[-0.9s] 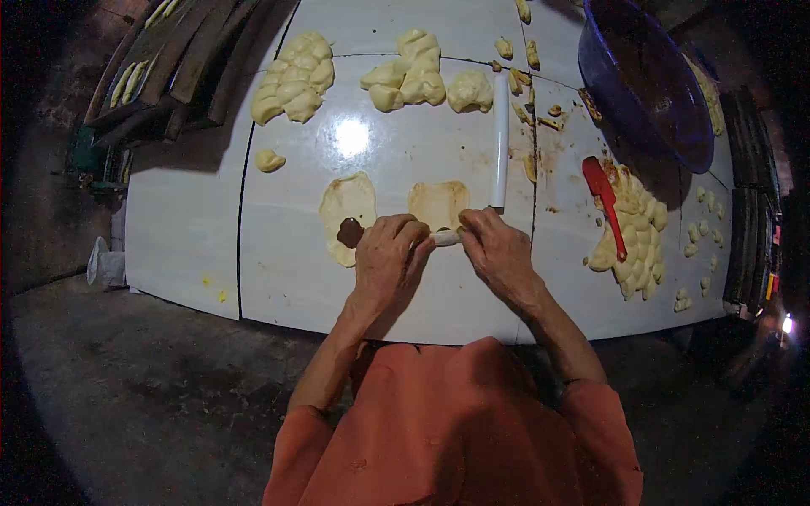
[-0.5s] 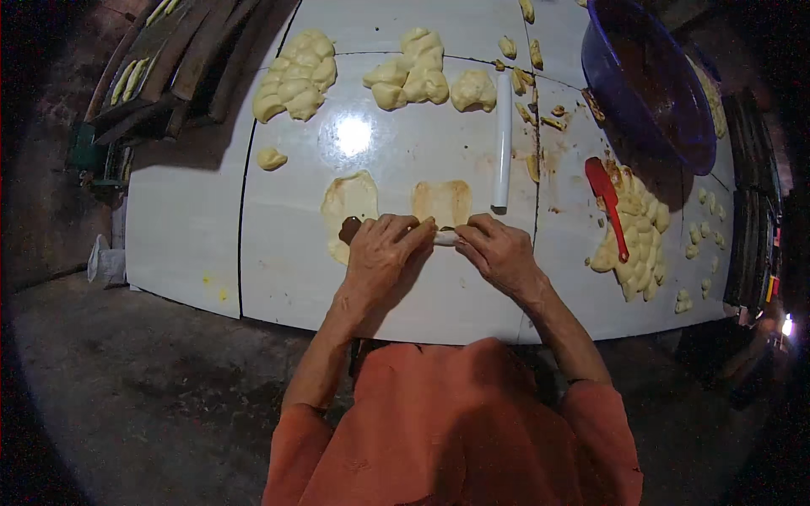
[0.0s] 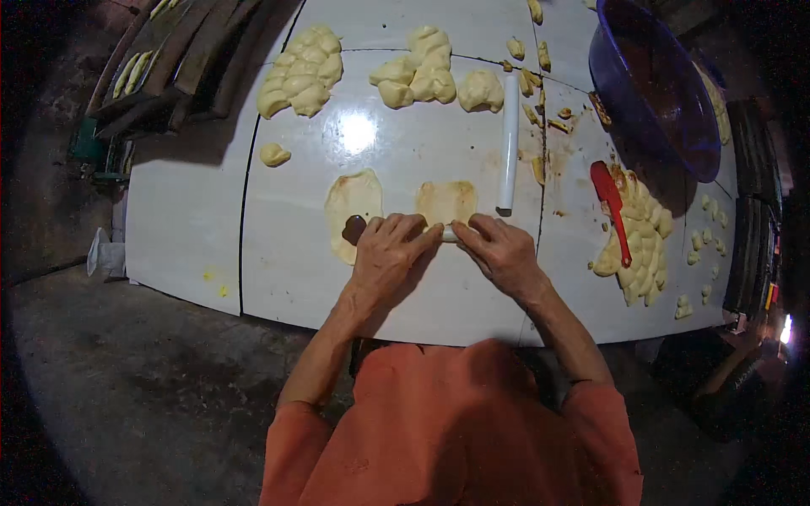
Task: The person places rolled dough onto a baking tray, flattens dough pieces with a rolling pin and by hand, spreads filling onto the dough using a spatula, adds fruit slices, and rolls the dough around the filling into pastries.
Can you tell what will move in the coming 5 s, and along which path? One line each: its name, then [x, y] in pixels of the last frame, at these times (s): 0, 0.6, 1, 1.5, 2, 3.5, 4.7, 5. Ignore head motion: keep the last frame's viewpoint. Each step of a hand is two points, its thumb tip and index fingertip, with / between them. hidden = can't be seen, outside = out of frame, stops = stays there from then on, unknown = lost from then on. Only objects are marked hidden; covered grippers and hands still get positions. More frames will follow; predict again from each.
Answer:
pale dough sheet rolled into a pastry: [447, 213] [446, 212] [446, 210] [446, 205] [447, 193] [471, 229] stops
banana slice: hidden hidden hidden hidden hidden [546, 101] [369, 234] [370, 242]
left hand: [428, 242]/[437, 227] [430, 243]/[437, 227] [425, 235]/[431, 218] [430, 225]/[433, 209] [426, 203]/[430, 186] [365, 274]/[356, 257] [360, 284]/[351, 264] [356, 279]/[353, 262]
right hand: [459, 247]/[456, 223] [476, 242]/[477, 213] [468, 234]/[465, 214] [464, 229]/[461, 207] [466, 209]/[460, 183] [544, 102]/[546, 92] [386, 239]/[382, 225] [384, 248]/[374, 234]

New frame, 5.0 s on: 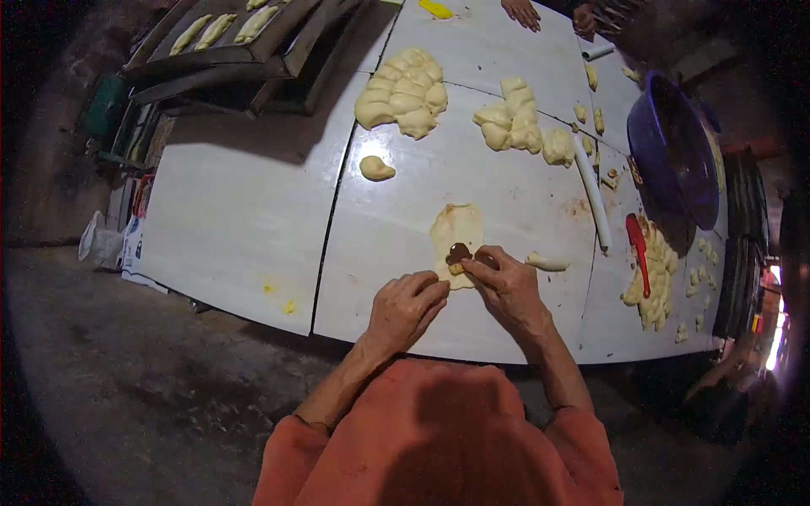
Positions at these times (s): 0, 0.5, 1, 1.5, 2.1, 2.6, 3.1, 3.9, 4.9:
pale dough sheet with chocolate filling: [457, 244] [456, 242] [457, 238] [455, 235] [456, 230] [459, 225] [460, 216] [459, 205] [545, 254]
left hand: [443, 301]/[443, 285] [449, 290]/[449, 281] [438, 262]/[442, 247] [439, 249]/[436, 238] [429, 247]/[432, 234] [444, 246]/[447, 208] [438, 228]/[442, 211] [443, 213]/[444, 193] [525, 266]/[526, 248]
right hand: [471, 274]/[465, 260] [472, 283]/[475, 274] [478, 256]/[473, 241] [473, 248]/[472, 240] [479, 242]/[480, 232] [470, 245]/[473, 210] [478, 232]/[478, 212] [478, 212]/[475, 190] [548, 270]/[550, 248]

